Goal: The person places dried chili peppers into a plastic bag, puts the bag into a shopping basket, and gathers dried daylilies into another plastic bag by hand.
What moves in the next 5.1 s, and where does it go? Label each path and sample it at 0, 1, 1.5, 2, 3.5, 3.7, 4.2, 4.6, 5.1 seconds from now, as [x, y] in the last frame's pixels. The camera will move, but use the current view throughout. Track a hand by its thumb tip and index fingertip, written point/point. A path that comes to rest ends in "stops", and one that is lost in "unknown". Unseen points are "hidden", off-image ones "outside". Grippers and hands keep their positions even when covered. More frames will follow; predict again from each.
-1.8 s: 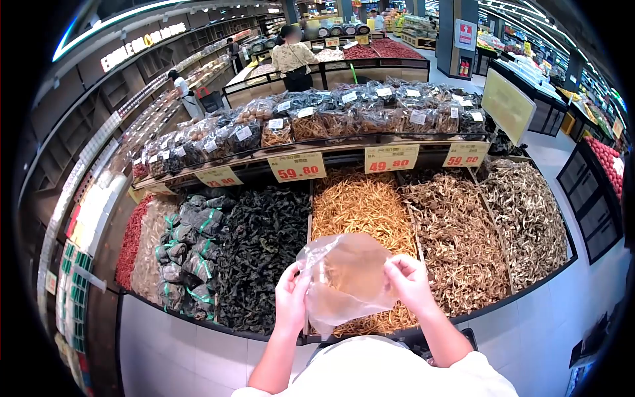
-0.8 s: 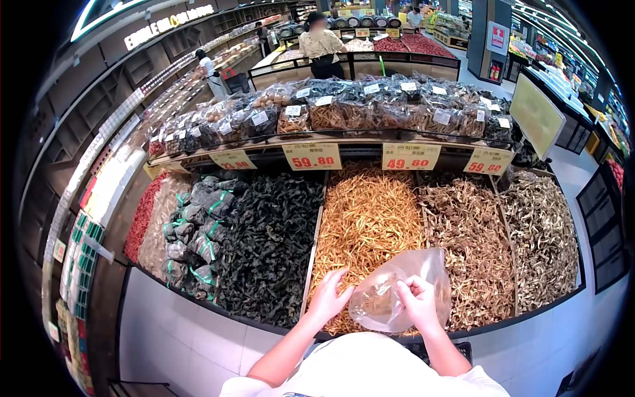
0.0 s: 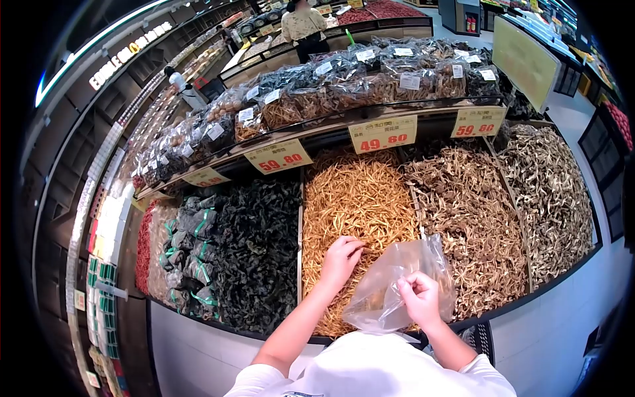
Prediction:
clear plastic bag: [399, 285] [397, 296] [405, 299] [408, 297] [400, 298] [399, 298] [394, 300] [401, 298] [404, 295]
pinch of dried daylilies: [363, 245] [337, 302] [365, 308] hidden hidden hidden hidden hidden hidden
pinch of dried daylilies: hidden hidden hidden hidden [341, 253] [330, 261] [341, 308] [380, 306] hidden
left hand: [361, 251]/[362, 243] [327, 305]/[326, 298] [357, 309]/[358, 303] [386, 299]/[385, 283] [340, 257]/[339, 252] [326, 263]/[324, 260] [329, 314]/[330, 310] [370, 312]/[376, 305] [378, 316]/[388, 304]
right hand: [399, 282]/[401, 290] [390, 291]/[392, 300] [387, 302]/[391, 310] [379, 321]/[383, 326] [394, 306]/[396, 314] [393, 305]/[395, 313] [388, 305]/[391, 313] [386, 310]/[389, 317] [393, 308]/[394, 316]

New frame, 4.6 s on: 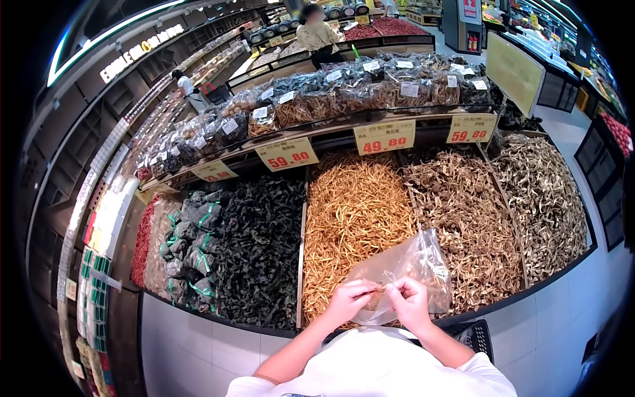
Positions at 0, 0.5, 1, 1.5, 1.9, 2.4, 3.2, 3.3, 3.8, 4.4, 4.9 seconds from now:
pinch of dried daylilies: hidden hidden hidden [375, 230] [358, 223] [322, 243] [381, 279] hidden hidden hidden hidden
left hand: [371, 295]/[377, 288] [378, 298]/[388, 287] [366, 243]/[366, 227] [371, 236]/[372, 229] [352, 228]/[352, 222] [317, 244]/[315, 238] [379, 282]/[380, 276] [385, 279]/[385, 274] [367, 279]/[369, 269] [351, 239]/[332, 220] [334, 236]/[332, 230]
right hand: [388, 286]/[390, 294] [394, 285]/[395, 293] [395, 282]/[397, 291] [396, 279]/[398, 287] [392, 276]/[395, 282] [394, 266]/[398, 276] [394, 279]/[397, 289] [393, 282]/[396, 291] [399, 272]/[401, 282] [395, 270]/[398, 279] [392, 268]/[394, 277]

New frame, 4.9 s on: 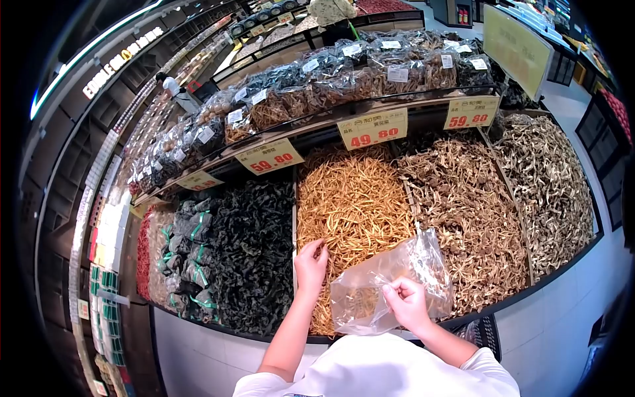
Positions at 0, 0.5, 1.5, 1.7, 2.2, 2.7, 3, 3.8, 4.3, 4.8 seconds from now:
clear plastic bag: [392, 283] [392, 286] [389, 294] [388, 296] [393, 292] [386, 295] [378, 300] [369, 299] [352, 291] [347, 287]
pinch of dried daylilies: [326, 242] [313, 248] [325, 302] [347, 304] hidden hidden hidden hidden hidden hidden
pinch of dried daylilies: hidden hidden hidden hidden hidden hidden hidden hidden [324, 245] [309, 274]
left hand: [324, 247]/[322, 241] [306, 255]/[304, 248] [307, 309]/[307, 300] [333, 310]/[333, 300] [385, 294]/[382, 282] [343, 312]/[347, 306] [325, 306]/[327, 300] [334, 257]/[314, 237] [320, 247]/[320, 242] [299, 277]/[301, 272]

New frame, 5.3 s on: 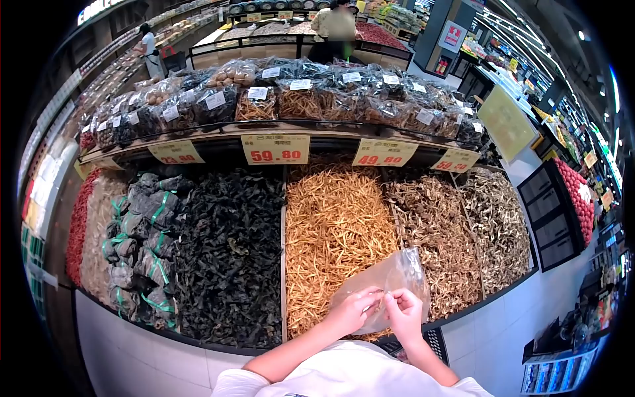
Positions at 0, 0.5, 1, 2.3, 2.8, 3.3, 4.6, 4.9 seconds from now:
left hand: [376, 306]/[381, 295] [322, 295]/[320, 282] [323, 249]/[310, 231] [338, 310]/[340, 304] [378, 301]/[384, 300] [335, 327]/[338, 312] [359, 335]/[357, 330] [364, 318]/[363, 316]
right hand: [386, 296]/[385, 299] [373, 291]/[374, 295] [375, 294]/[376, 298] [375, 297]/[375, 301] [367, 308]/[367, 310] [392, 307]/[392, 311] [359, 309]/[361, 312] [367, 298]/[366, 302]

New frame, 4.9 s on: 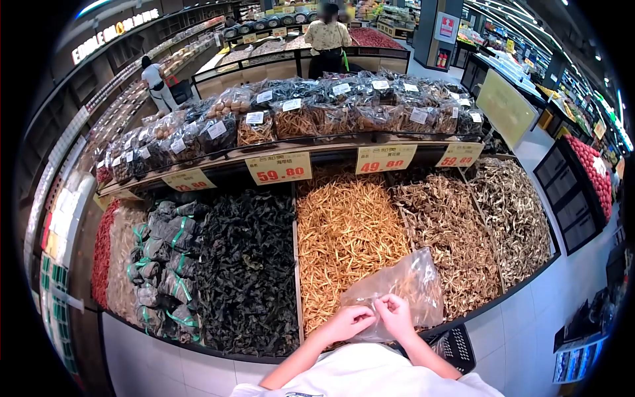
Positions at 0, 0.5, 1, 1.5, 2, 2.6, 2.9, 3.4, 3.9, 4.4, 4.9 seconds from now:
clear plastic bag: [396, 293] [397, 296] [401, 295] [402, 296] [409, 298] [415, 296] stops
pinch of dried daylilies: hidden hidden hidden [354, 244] [328, 304] hidden hidden hidden hidden hidden hidden
pinch of dried daylilies: hidden hidden hidden hidden hidden hidden hidden hidden hidden [341, 258] [340, 323]
left hand: [373, 322]/[372, 320] [347, 270]/[340, 255] [353, 247]/[354, 237] [349, 247]/[350, 243] [321, 308]/[322, 304] [386, 313]/[393, 300] [374, 320]/[379, 310] [347, 285]/[340, 271] [353, 257]/[350, 245] [336, 267]/[332, 260] [334, 327]/[332, 320]
right hand: [375, 303]/[375, 306] [368, 311]/[369, 315] [376, 313]/[376, 317] [378, 314]/[378, 318] [395, 304]/[394, 310] [388, 315]/[386, 317] [393, 316]/[392, 317] [388, 314]/[388, 316] [397, 307]/[396, 310] [393, 305]/[392, 308] [394, 303]/[394, 305]

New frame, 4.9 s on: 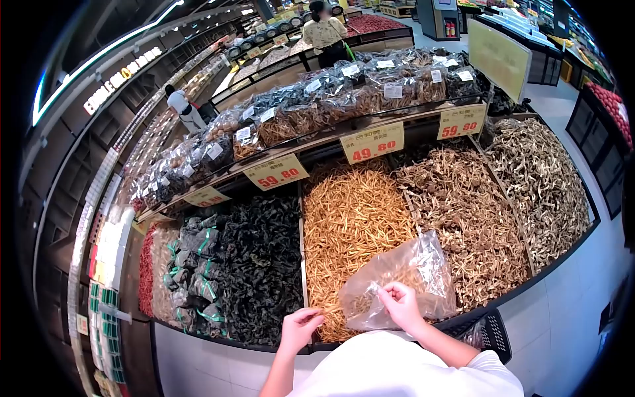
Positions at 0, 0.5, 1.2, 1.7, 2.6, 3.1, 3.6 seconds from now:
clear plastic bag: [400, 283] [401, 286] [403, 292] [374, 273] [337, 285] stops
left hand: [322, 317]/[322, 311] [380, 304]/[385, 294] [349, 315]/[334, 306] [321, 275]/[327, 280] [327, 315]/[327, 316] [327, 313]/[326, 318] [325, 308]/[326, 313]
right hand: [378, 294]/[378, 297] [367, 312]/[366, 313] [383, 297]/[383, 297] [420, 225]/[416, 232] [410, 277]/[410, 279] [386, 256]/[384, 239] [385, 261]/[382, 256]

